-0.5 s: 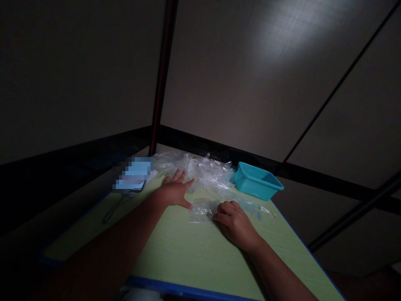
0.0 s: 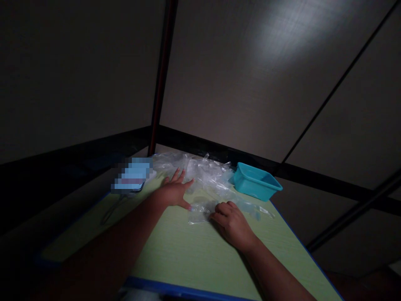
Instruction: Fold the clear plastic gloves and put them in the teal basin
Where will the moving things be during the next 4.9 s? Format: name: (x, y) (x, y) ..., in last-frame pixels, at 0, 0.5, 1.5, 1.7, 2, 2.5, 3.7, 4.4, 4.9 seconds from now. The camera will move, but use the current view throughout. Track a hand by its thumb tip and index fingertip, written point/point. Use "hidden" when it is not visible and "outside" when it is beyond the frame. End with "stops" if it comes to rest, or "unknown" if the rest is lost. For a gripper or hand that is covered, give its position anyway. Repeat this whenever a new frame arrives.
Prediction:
right hand: (212, 218)/(211, 218) (214, 219)/(211, 220) (218, 225)/(209, 221) (218, 226)/(210, 223) (220, 217)/(213, 209) (223, 214)/(218, 195) (221, 214)/(217, 199) (215, 220)/(212, 200) (212, 222)/(212, 201)

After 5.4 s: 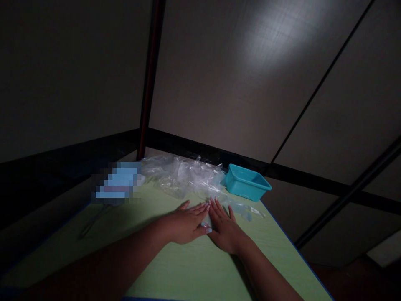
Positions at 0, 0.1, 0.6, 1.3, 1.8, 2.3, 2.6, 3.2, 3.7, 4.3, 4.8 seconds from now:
clear plastic glove: (206, 221) (206, 219) (200, 219) (196, 219) (195, 218) (194, 216) (193, 215) (193, 214) (193, 214) (192, 209) (198, 206)
left hand: (210, 230)/(214, 209) (208, 227)/(212, 207) (200, 217)/(207, 204) (201, 200)/(205, 203) (203, 201)/(207, 204) (198, 194)/(202, 196) (199, 195)/(201, 197) (200, 197)/(200, 200) (198, 195)/(202, 193) (223, 234)/(217, 207) (218, 231)/(209, 204)
right hand: (205, 228)/(207, 203) (205, 228)/(208, 202) (208, 225)/(205, 203) (206, 230)/(204, 202) (206, 229)/(203, 201) (204, 226)/(204, 199) (204, 223)/(203, 198) (202, 218)/(201, 198) (200, 218)/(198, 200) (199, 233)/(196, 205) (202, 227)/(199, 201)

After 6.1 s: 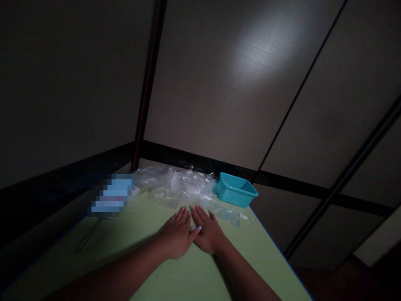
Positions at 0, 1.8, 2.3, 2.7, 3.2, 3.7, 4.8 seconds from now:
clear plastic glove: (192, 222) (200, 220) (197, 220) (198, 221) (196, 220) (197, 220) (200, 218)
left hand: (200, 228)/(192, 213) (190, 228)/(192, 227) (189, 228)/(192, 228) (189, 228)/(193, 228) (188, 230)/(196, 228) (189, 231)/(196, 228) (192, 234)/(200, 227)

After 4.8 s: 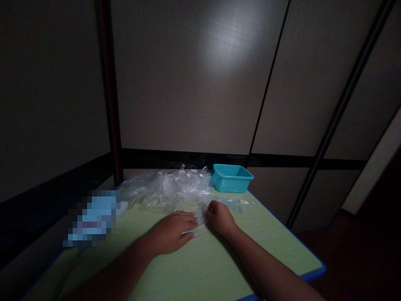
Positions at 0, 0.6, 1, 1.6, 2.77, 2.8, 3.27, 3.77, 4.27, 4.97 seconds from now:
clear plastic glove: (200, 217) (198, 213) (198, 214) (192, 216) (194, 218) (194, 218) (191, 220) (190, 221) stops
left hand: (194, 236)/(201, 227) (193, 237)/(202, 227) (193, 240)/(201, 224) (193, 242)/(201, 227) (191, 237)/(200, 232) (191, 237)/(200, 232) (192, 238)/(199, 235) (189, 221)/(187, 229) (177, 214)/(178, 217) (191, 229)/(182, 214)
right hand: (208, 212)/(209, 213) (200, 220)/(200, 223) (206, 212)/(201, 203) (200, 216)/(194, 203) (205, 222)/(195, 203) (204, 222)/(195, 203) (202, 227)/(188, 209) (203, 230)/(187, 211) (204, 231)/(183, 216) (203, 232)/(182, 219)

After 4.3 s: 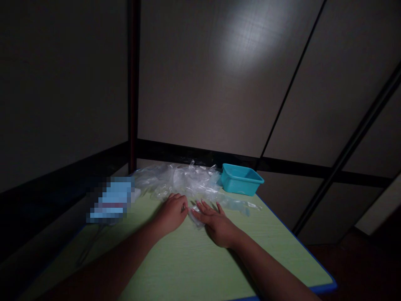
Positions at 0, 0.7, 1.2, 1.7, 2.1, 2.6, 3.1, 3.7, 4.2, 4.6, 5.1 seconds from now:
left hand: (186, 207)/(187, 210) (198, 223)/(191, 208) (198, 219)/(192, 198) (198, 225)/(197, 198) (198, 225)/(196, 197) (198, 221)/(201, 202) (200, 232)/(205, 230) (196, 242)/(201, 230) (192, 250)/(198, 227) (190, 250)/(196, 228) (188, 252)/(195, 228)
right hand: (212, 227)/(192, 210) (210, 227)/(190, 212) (211, 227)/(198, 202) (211, 227)/(198, 203) (208, 224)/(200, 205) (202, 233)/(199, 209) (204, 231)/(202, 204) (201, 227)/(197, 207) (201, 227)/(197, 206) (200, 233)/(193, 210) (200, 225)/(196, 208)

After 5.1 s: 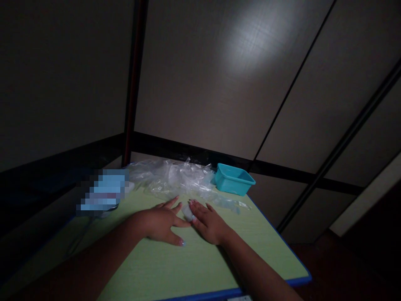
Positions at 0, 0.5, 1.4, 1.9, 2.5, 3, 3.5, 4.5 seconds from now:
clear plastic glove: (188, 214) (196, 212) (194, 213) (196, 214) (192, 219) (193, 216) (195, 206) (189, 213)
left hand: (180, 247)/(188, 224) (191, 228)/(199, 217) (190, 239)/(196, 221) (190, 244)/(198, 223) (191, 209)/(194, 193) (195, 209)/(194, 213) (198, 200)/(199, 202) (196, 201)/(193, 207)
right hand: (194, 221)/(190, 204) (208, 205)/(203, 194) (208, 216)/(204, 213) (204, 216)/(207, 221) (201, 221)/(203, 222) (200, 214)/(204, 217) (196, 214)/(193, 211) (196, 217)/(194, 221)

